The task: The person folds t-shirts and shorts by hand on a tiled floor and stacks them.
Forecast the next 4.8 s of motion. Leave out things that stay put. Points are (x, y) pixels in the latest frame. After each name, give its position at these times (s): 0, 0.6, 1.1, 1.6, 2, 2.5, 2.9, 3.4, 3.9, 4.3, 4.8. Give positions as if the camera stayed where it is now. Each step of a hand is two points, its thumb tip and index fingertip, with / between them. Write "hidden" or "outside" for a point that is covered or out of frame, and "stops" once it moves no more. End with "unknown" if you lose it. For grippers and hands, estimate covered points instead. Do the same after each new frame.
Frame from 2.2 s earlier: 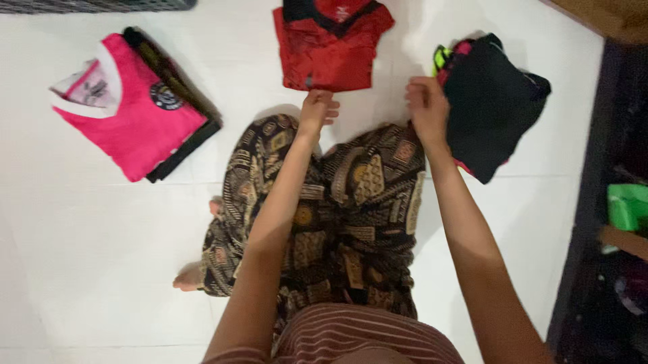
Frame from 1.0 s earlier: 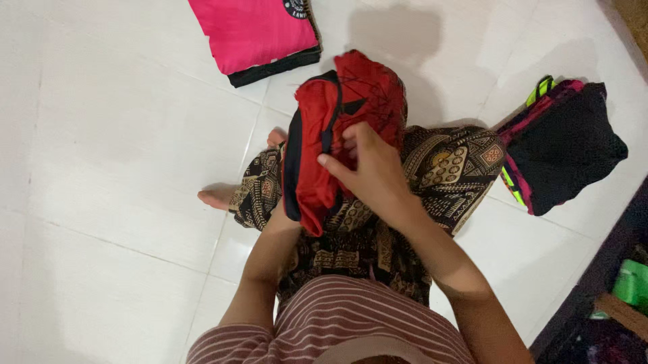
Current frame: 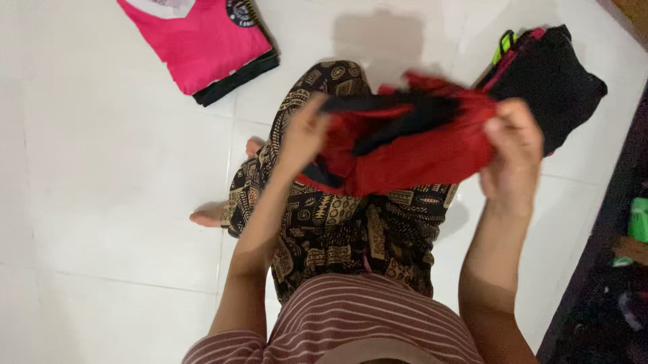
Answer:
red t-shirt with black collar and sleeve: (405, 142) (377, 121) (405, 121) (400, 122) (366, 126) (384, 113) (372, 114) (482, 53) (439, 109) (407, 117) (408, 97)
left hand: (330, 114)/(329, 89) (295, 105)/(290, 88) (309, 129)/(305, 125) (313, 126)/(309, 127) (228, 48)/(221, 52) (251, 21)/(270, 32) (254, 83)/(254, 83) outside outside (212, 55)/(211, 56) (197, 34)/(202, 34)
right hand: (488, 122)/(495, 120) (462, 142)/(472, 132) (508, 142)/(509, 131) (384, 172)/(392, 127) (429, 200)/(463, 197) (539, 156)/(508, 137) (478, 148)/(477, 137) outside (620, 149)/(616, 145) (532, 182)/(523, 180) (588, 151)/(591, 147)

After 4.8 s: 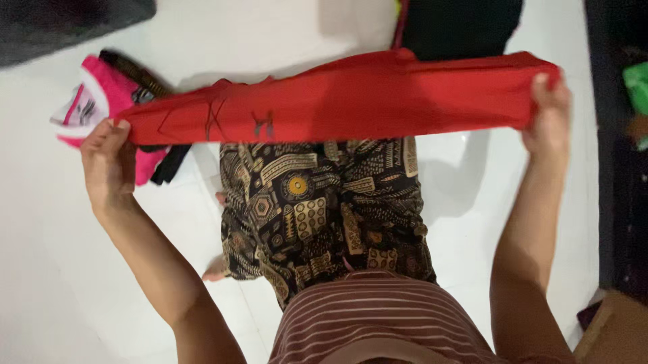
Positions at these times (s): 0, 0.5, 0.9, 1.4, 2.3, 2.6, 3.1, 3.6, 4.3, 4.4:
red t-shirt with black collar and sleeve: (334, 103) (343, 136) (329, 136) (323, 135) (326, 142) (321, 152) (316, 147) (308, 132) (316, 150) (320, 147)
left hand: (127, 132)/(130, 130) (211, 185)/(214, 185) (197, 207)/(198, 199) (268, 158)/(243, 136) (226, 80)/(239, 98) (237, 67)/(243, 72) (211, 61)/(214, 67) (155, 57)/(164, 48) (205, 164)/(199, 156) (207, 162)/(200, 158)
right hand: (540, 79)/(546, 72) (508, 149)/(499, 151) (485, 169)/(491, 168) (295, 99)/(305, 94) (376, 79)/(376, 59) (365, 97)/(376, 67) (413, 110)/(414, 98) (446, 101)/(447, 86) (465, 167)/(466, 142) (451, 166)/(452, 142)

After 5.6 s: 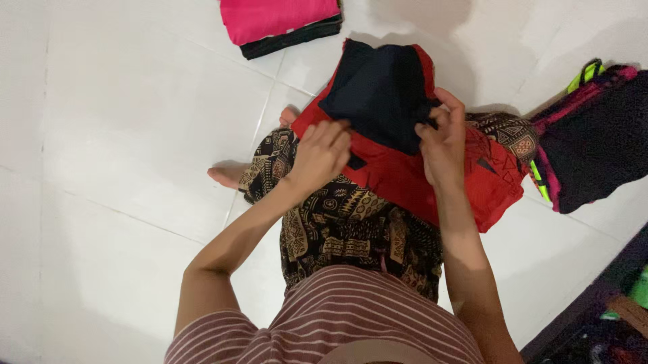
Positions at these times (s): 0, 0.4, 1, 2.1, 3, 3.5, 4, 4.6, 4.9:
red t-shirt with black collar and sleeve: (410, 142) (405, 144) (413, 143) (418, 147) (412, 140) (405, 145) (401, 155) (413, 159) (454, 179)
left hand: (344, 146)/(344, 135) (339, 136)/(326, 129) (314, 102)/(312, 90) (360, 56)/(368, 80) (311, 95)/(314, 100) (344, 34)/(334, 46) (339, 35)/(327, 24) (489, 231)/(514, 201) (509, 225)/(524, 199)
right hand: (420, 126)/(437, 92) (416, 135)/(439, 79) (429, 129)/(450, 92) (402, 209)/(391, 206) (416, 162)/(420, 132) (493, 171)/(529, 164) (509, 205)/(506, 201) (538, 246)/(540, 230) (593, 284)/(605, 268)

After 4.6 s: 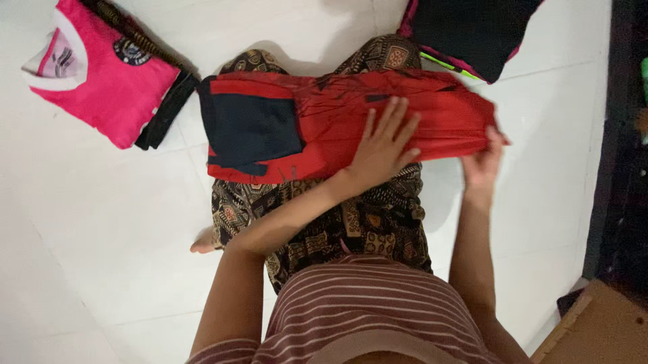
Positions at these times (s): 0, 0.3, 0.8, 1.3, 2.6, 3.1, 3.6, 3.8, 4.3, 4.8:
red t-shirt with black collar and sleeve: (344, 123) (388, 117) (340, 117) (342, 116) (417, 116) (379, 117) (370, 120) (385, 101) (302, 119) (225, 134)
left hand: (417, 150)/(416, 111) (416, 137)/(420, 104) (344, 89)/(378, 98) (370, 111)/(351, 90) (315, 72)/(322, 77) (333, 101)/(326, 96) (357, 97)/(377, 99) (337, 97)/(363, 100) (267, 110)/(296, 103) (157, 151)/(203, 133)
right hand: (490, 129)/(487, 112) (557, 133)/(564, 109) (401, 170)/(401, 158) (437, 120)/(421, 122) (465, 140)/(491, 94) (425, 114)/(439, 98) (384, 180)/(371, 150) (373, 192)/(353, 158) (353, 124)/(339, 110) (240, 132)/(235, 92)

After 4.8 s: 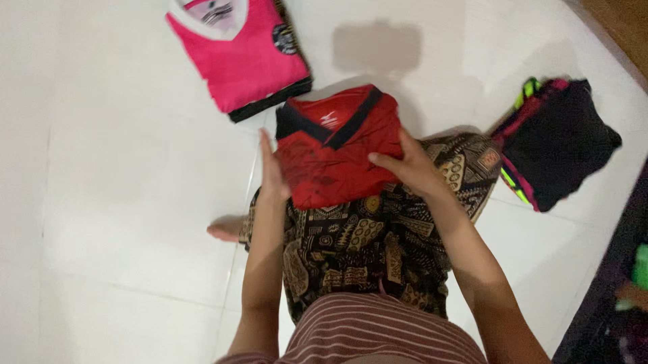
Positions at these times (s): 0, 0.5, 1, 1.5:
red t-shirt with black collar and sleeve: (339, 149) (412, 156) (461, 175) (451, 173)
left hand: (266, 134)/(306, 136) (390, 147)/(390, 122) (438, 161)/(434, 141) (430, 148)/(403, 139)
right hand: (371, 156)/(376, 121) (446, 177)/(450, 155) (480, 216)/(494, 196) (501, 198)/(488, 196)

